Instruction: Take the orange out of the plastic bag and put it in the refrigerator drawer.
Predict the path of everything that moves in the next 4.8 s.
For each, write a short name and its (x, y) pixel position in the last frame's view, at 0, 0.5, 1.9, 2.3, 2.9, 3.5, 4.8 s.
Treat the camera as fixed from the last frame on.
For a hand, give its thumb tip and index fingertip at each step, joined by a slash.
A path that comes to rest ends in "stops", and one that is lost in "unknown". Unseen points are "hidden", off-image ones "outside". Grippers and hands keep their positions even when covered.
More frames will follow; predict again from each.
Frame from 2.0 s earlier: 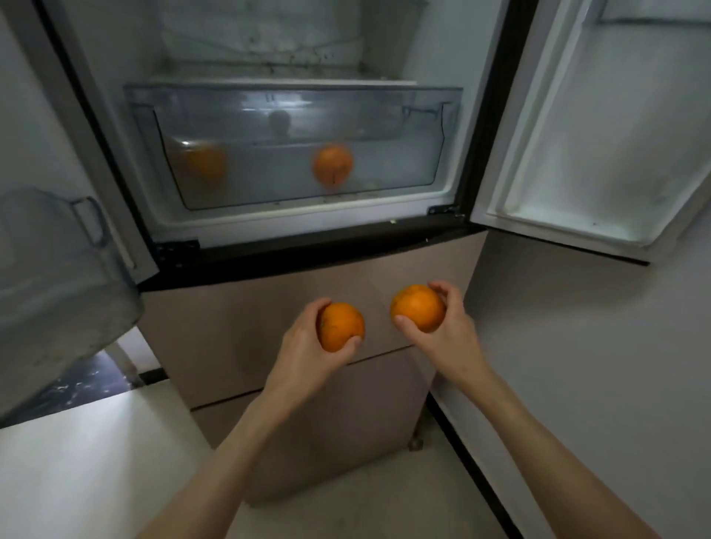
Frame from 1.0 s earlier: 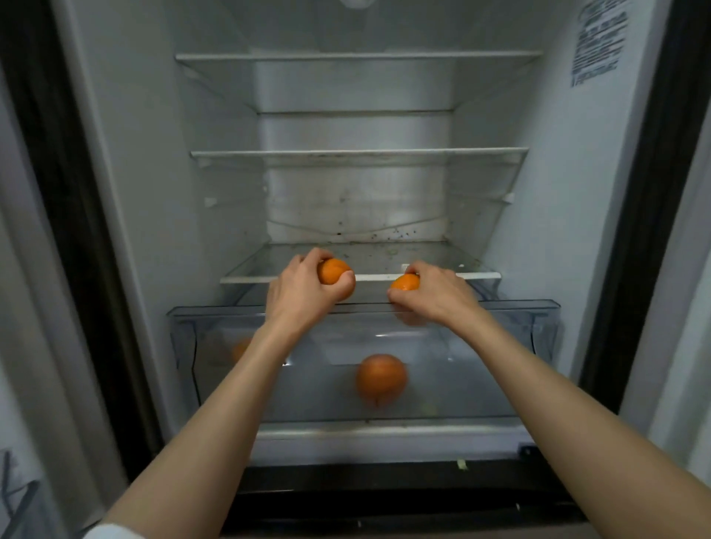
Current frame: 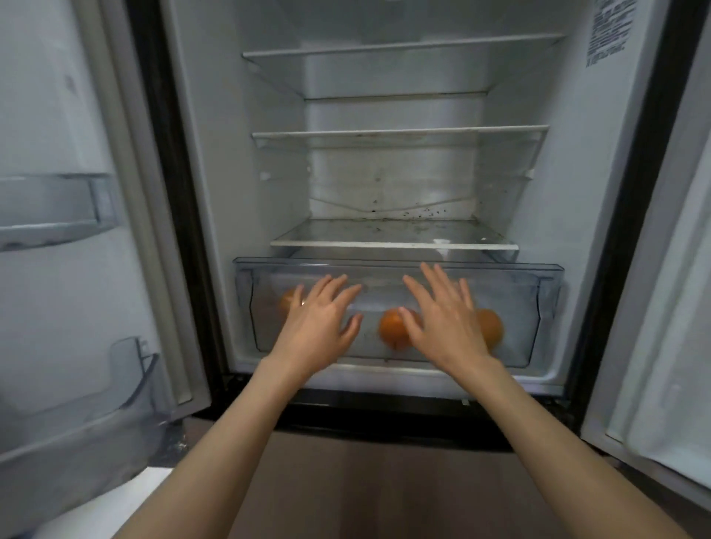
orange: (336, 295) (308, 325) stops
left hand: (360, 312)/(359, 279) outside unknown
right hand: (401, 304)/(407, 271) outside unknown

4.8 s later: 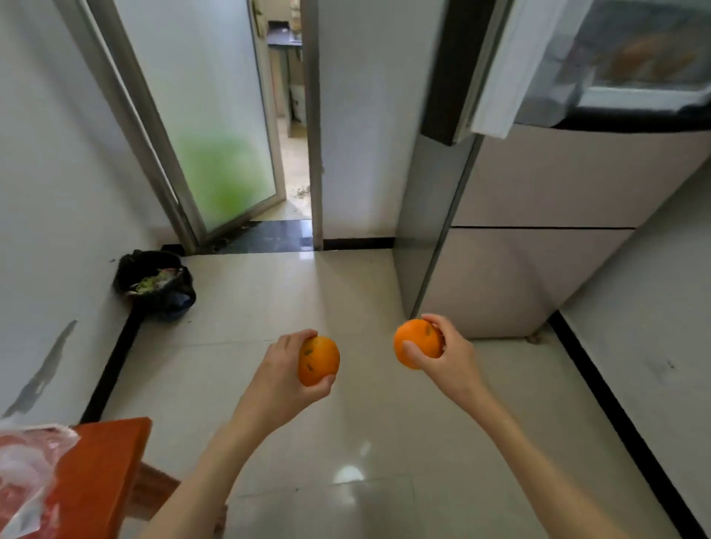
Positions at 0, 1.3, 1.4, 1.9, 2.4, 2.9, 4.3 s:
orange with dark marks: (318, 360) (675, 108) (688, 76) outside outside (705, 0) (705, 0)
orange: (418, 343) (710, 116) outside outside outside outside outside
clear refrigerator drawer: (650, 50) (650, 50) (650, 50) (650, 50) (650, 50) (651, 31) (666, 12)
left hand: (333, 376)/(317, 326) (664, 134)/(659, 100) (670, 105)/(664, 71) outside outside outside (629, 63)/(604, 60)
right hand: (400, 343)/(419, 315) (693, 117)/outside (703, 90)/outside outside outside outside (653, 54)/(647, 36)

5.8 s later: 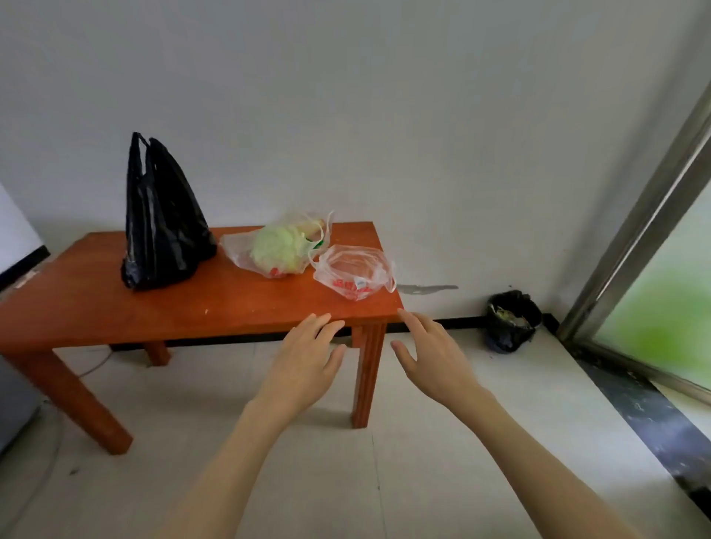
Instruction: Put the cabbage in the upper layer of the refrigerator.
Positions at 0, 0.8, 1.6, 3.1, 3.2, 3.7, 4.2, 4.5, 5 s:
large clear plastic bag: (276, 247) (276, 247) (275, 238) (267, 240) (267, 242) (269, 235) (265, 226) (262, 218) (262, 218)
left hand: (343, 341)/(341, 313) (288, 234)/(288, 223) (290, 226)/(282, 221) (252, 245)/(253, 247) (249, 248)/(252, 248) (247, 235)/(249, 234) (257, 227)/(258, 230) (278, 227)/(263, 229) (277, 229)/(260, 231)
right hand: (390, 336)/(397, 303) (320, 229)/(324, 220) (301, 233)/(294, 233) (277, 260)/(279, 265) (275, 264)/(277, 268) (292, 260)/(290, 265) (294, 234)/(301, 237) (299, 232)/(300, 243) (288, 231)/(297, 245)

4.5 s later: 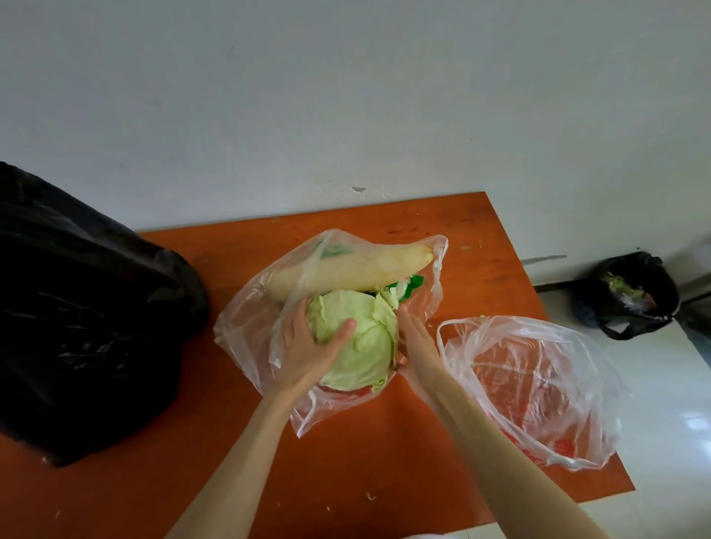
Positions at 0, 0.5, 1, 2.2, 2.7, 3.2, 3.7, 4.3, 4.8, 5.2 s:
green cabbage: (351, 339) (350, 338) (366, 341) hidden hidden hidden hidden hidden hidden hidden
left hand: (357, 321)/(307, 293) (351, 316)/(300, 295) (382, 345)/(325, 282) unknown
right hand: (396, 306)/(387, 310) (375, 315)/(380, 309) (395, 325)/(398, 308) unknown

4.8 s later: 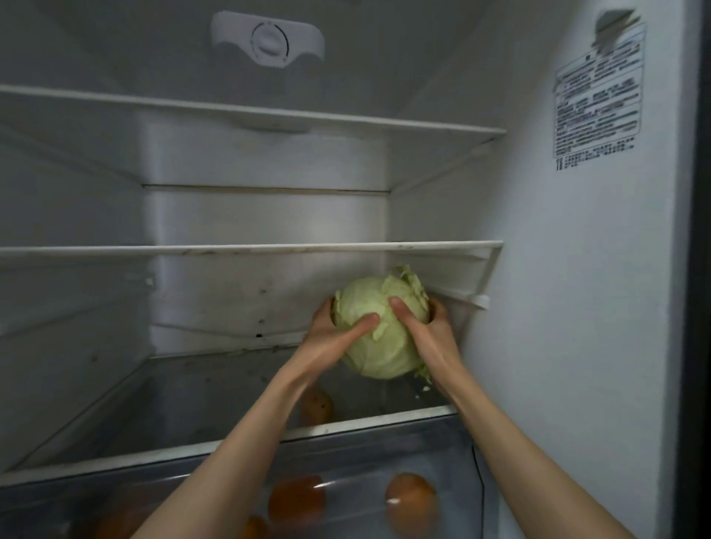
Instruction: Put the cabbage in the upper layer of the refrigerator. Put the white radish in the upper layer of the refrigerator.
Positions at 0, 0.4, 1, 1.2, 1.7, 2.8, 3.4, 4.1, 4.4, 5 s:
green cabbage: (381, 326) (395, 327) (384, 331) (385, 328) (396, 327) (400, 333) (400, 333) hidden hidden hidden
left hand: (376, 319)/(355, 297) (399, 328)/(354, 290) (391, 338)/(346, 306) (396, 330)/(350, 304) (404, 338)/(367, 300) (359, 370)/(340, 297) unknown
right hand: (392, 300)/(414, 295) (419, 310)/(429, 312) (393, 331)/(407, 313) (398, 327)/(410, 311) (418, 336)/(427, 318) (408, 369)/(424, 299) unknown

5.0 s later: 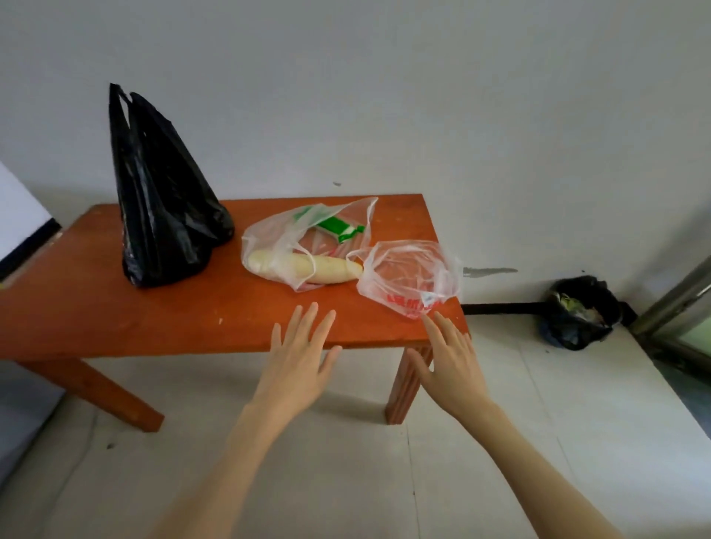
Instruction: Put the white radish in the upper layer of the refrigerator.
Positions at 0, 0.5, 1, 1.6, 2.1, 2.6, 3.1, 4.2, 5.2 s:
white radish: (303, 267) (303, 267) (295, 261) (304, 238) (317, 161) (373, 191) (453, 368) hidden hidden
left hand: (338, 343)/(330, 304) (321, 272)/(320, 249) (316, 269)/(324, 247) (322, 250)/(321, 230) (324, 158)/(319, 153) (380, 172)/(380, 177) (490, 347)/(488, 359) unknown
right hand: (406, 346)/(423, 308) (347, 273)/(352, 251) (330, 271)/(335, 250) (325, 234)/(332, 198) (321, 189)/(326, 182) (368, 204)/(385, 207) (441, 373)/(453, 393) unknown

